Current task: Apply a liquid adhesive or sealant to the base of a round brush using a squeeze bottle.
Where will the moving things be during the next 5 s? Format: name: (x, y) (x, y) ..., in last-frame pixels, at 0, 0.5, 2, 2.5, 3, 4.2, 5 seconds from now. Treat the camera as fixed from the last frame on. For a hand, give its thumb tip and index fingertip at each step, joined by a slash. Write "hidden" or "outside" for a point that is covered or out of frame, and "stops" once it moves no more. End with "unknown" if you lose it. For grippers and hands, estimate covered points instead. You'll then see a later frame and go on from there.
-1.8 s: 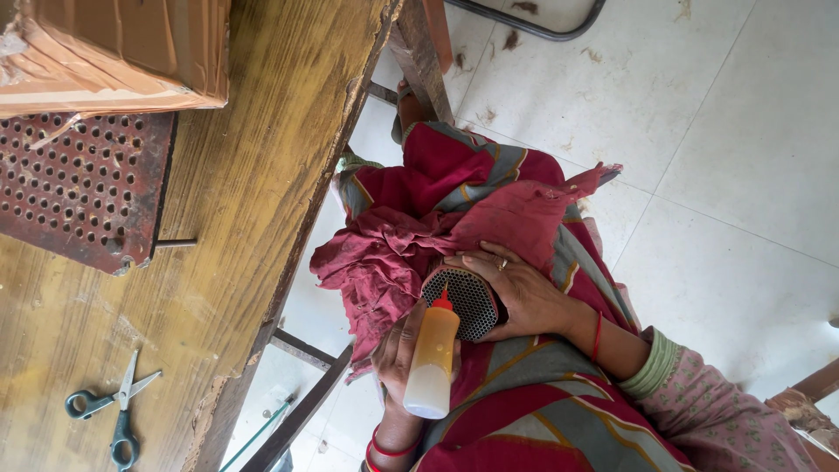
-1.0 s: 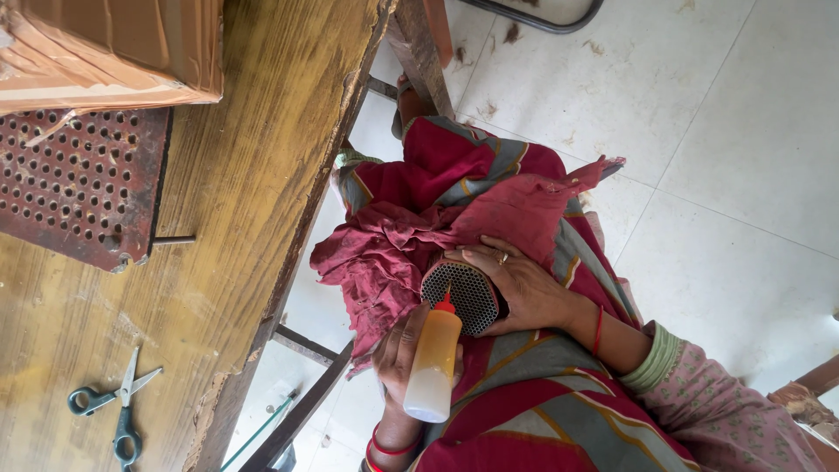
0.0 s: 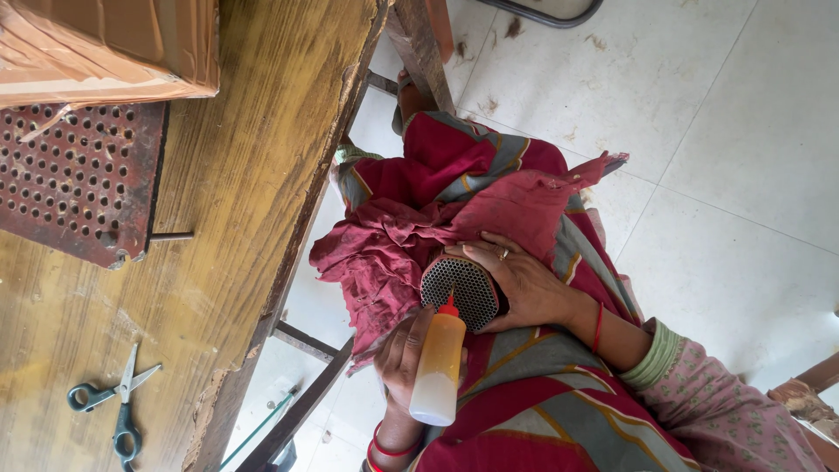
plastic squeeze bottle with red nozzle: (439, 363) (440, 365) (446, 371) (446, 374) (449, 377) stops
left hand: (465, 342)/(429, 311) (466, 343)/(431, 317) (470, 350)/(433, 317) (472, 352)/(438, 323) (471, 354)/(437, 322) (475, 359)/(451, 336) (475, 360)/(443, 330)

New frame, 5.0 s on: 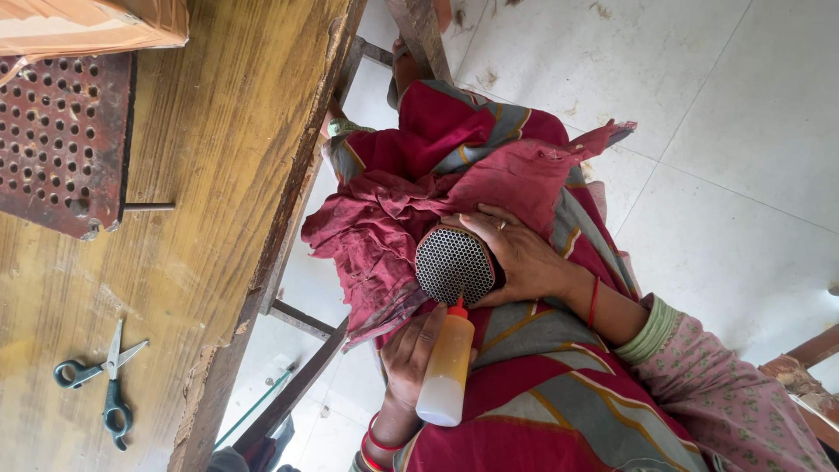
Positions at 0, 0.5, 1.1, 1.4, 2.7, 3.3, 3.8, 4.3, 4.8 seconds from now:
left hand: (474, 344)/(441, 313) (475, 346)/(440, 312) (476, 353)/(443, 320) (475, 358)/(442, 321) (482, 347)/(448, 307) (478, 346)/(444, 308) (485, 349)/(452, 308) (483, 363)/(452, 322) (482, 361)/(449, 317)

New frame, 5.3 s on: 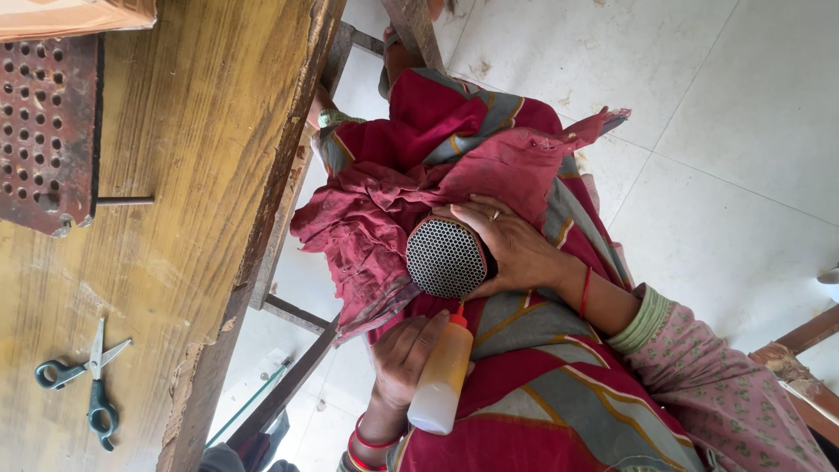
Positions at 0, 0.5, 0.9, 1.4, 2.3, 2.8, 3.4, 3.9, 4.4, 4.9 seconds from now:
plastic squeeze bottle with red nozzle: (442, 372) (400, 334) (406, 316) (410, 320) (413, 327) (416, 329) (419, 330) (419, 330) (421, 333) (422, 337)
left hand: (473, 358)/(441, 314) (431, 315)/(397, 282) (436, 292)/(415, 275) (440, 299)/(406, 269) (443, 308)/(410, 278) (447, 307)/(417, 283) (451, 309)/(417, 284) (451, 311)/(415, 285) stops

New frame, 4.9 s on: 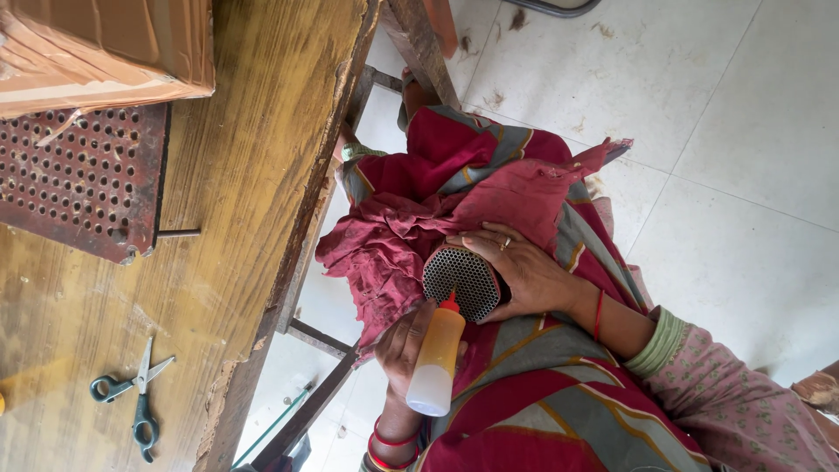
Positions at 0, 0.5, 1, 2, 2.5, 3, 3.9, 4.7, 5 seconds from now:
plastic squeeze bottle with red nozzle: (437, 357) (437, 359) (440, 362) (444, 370) (447, 373) (448, 375) (448, 378) (451, 384) (445, 384)
left hand: (468, 337)/(432, 307) (467, 338)/(433, 310) (471, 343)/(437, 314) (475, 349)/(437, 313) (478, 352)/(440, 314) (480, 356)/(442, 316) (480, 361)/(443, 325) (481, 366)/(447, 325) (476, 367)/(439, 326)

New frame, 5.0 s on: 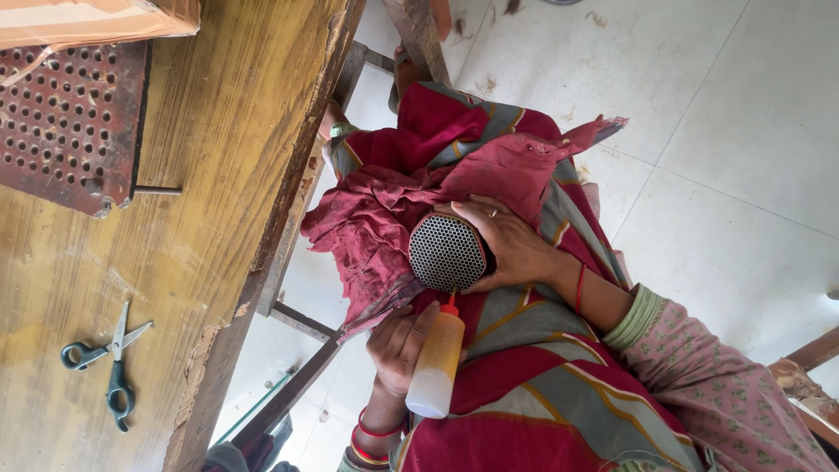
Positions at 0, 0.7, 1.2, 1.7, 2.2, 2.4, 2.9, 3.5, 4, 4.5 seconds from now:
plastic squeeze bottle with red nozzle: (437, 361) (436, 358) (438, 358) (420, 326) (431, 321) (426, 325) (429, 332) (411, 328) (408, 307) (415, 305)
left hand: (468, 344)/(431, 302) (463, 337)/(427, 302) (466, 337)/(431, 301) (451, 304)/(410, 270) (458, 299)/(417, 264) (459, 307)/(416, 272) (462, 310)/(418, 276) (445, 310)/(408, 272) (437, 284)/(395, 250) (442, 281)/(401, 248)

